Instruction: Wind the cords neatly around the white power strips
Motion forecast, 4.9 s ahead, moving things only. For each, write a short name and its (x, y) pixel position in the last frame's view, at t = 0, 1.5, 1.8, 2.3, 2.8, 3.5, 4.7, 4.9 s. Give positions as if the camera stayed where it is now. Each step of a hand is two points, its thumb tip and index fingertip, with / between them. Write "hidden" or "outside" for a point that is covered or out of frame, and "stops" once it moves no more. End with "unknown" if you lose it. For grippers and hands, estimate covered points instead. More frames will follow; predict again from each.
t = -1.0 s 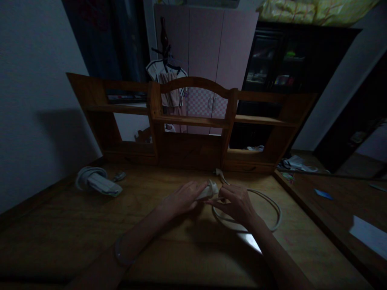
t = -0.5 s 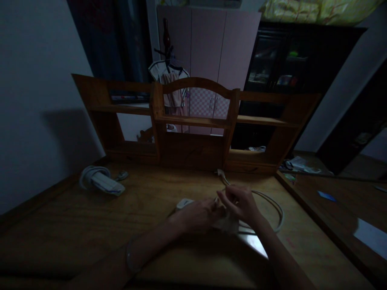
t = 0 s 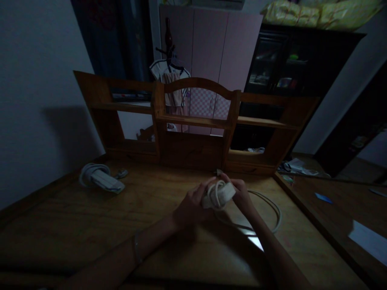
white power strip with cord: (212, 197) (185, 170) (191, 172) (198, 186) (201, 201) (213, 220) (187, 189) (190, 194)
left hand: (217, 206)/(216, 182) (194, 171)/(185, 157) (199, 176)/(192, 160) (206, 192)/(206, 171) (210, 207)/(215, 195) (219, 240)/(222, 217) (198, 174)/(197, 177) (201, 176)/(201, 184)
right hand: (223, 178)/(229, 192) (210, 197)/(211, 198) (211, 200)/(214, 202) (212, 201)/(218, 206) (221, 195)/(228, 204) (222, 189)/(231, 202) (213, 196)/(218, 201) (212, 198)/(218, 202)

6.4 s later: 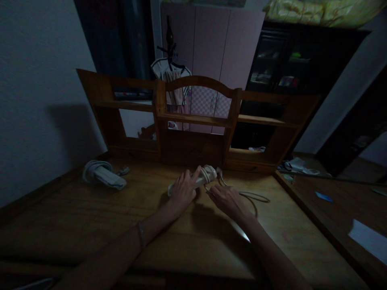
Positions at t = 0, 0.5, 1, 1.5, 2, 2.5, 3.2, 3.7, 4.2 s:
white power strip with cord: (195, 180) (199, 183) (200, 184) (200, 188) (191, 181) (196, 185) (211, 206) (214, 213) (216, 214)
left hand: (189, 188)/(201, 168) (192, 190)/(203, 171) (195, 189)/(207, 171) (197, 193)/(210, 175) (188, 187)/(198, 167) (194, 189)/(204, 172) (211, 205)/(222, 192) (212, 209)/(222, 202) (212, 211)/(221, 207)
right hand: (212, 192)/(213, 195) (214, 192)/(218, 197) (215, 193)/(219, 199) (215, 193)/(218, 199) (214, 194)/(213, 194) (216, 191)/(224, 191) (219, 202)/(231, 196) (223, 204)/(224, 194) (219, 196)/(222, 193)

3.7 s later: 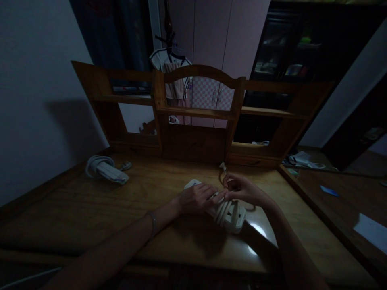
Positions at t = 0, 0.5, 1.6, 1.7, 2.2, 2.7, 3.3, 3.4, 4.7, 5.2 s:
white power strip with cord: (216, 207) (218, 209) (204, 171) (202, 170) (187, 165) (199, 166) (206, 177) (208, 178) (223, 216) (229, 218)
left hand: (214, 204)/(225, 196) (215, 205)/(224, 201) (211, 180)/(204, 162) (210, 177)/(202, 160) (195, 162)/(187, 154) (206, 173)/(197, 158) (205, 183)/(206, 165) (208, 185)/(207, 167) (223, 221)/(226, 211) (226, 230)/(232, 205)
right hand: (225, 198)/(227, 189) (221, 190)/(225, 188) (222, 178)/(217, 172) (223, 179)/(218, 171) (221, 178)/(217, 168) (216, 188)/(211, 181) (214, 193)/(211, 193) (215, 192)/(212, 192) (231, 184)/(236, 189) (228, 177)/(235, 189)

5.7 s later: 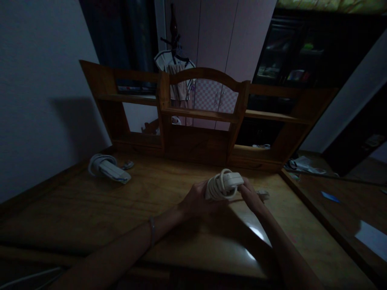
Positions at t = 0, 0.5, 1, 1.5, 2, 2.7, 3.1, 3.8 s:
white power strip with cord: (217, 188) (205, 178) (203, 185) (206, 185) (204, 183) (192, 168) (199, 165) (207, 181)
left hand: (226, 202)/(223, 183) (212, 177)/(211, 174) (206, 169)/(214, 184) stops
right hand: (234, 180)/(229, 186) (223, 181)/(220, 180) (225, 186)/(225, 187) (229, 182)/(229, 182) (228, 182)/(230, 184) (227, 182)/(227, 184) (220, 190)/(218, 189) (218, 196)/(217, 197)

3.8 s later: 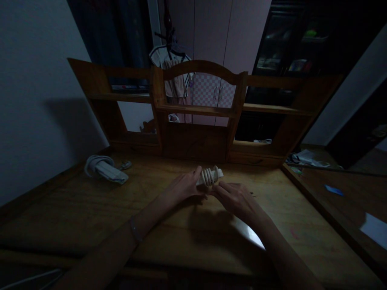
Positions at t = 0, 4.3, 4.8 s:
white power strip with cord: (204, 179) (202, 199) (209, 205)
left hand: (208, 196)/(203, 175) (201, 187)/(212, 208) (214, 212)/(218, 200)

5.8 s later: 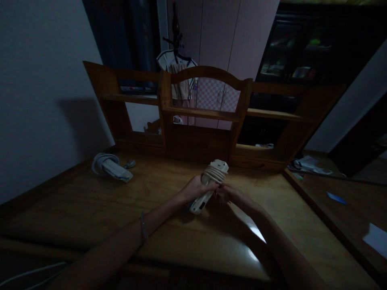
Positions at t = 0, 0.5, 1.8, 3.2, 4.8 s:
left hand: (219, 185)/(216, 183) (216, 189)/(211, 177) (217, 185)/(212, 178) (209, 175)/(211, 171) (213, 174)/(212, 169)
right hand: (217, 189)/(213, 192) (218, 183)/(215, 188) (220, 178)/(219, 189) (229, 178)/(227, 170) (228, 178)/(227, 166)

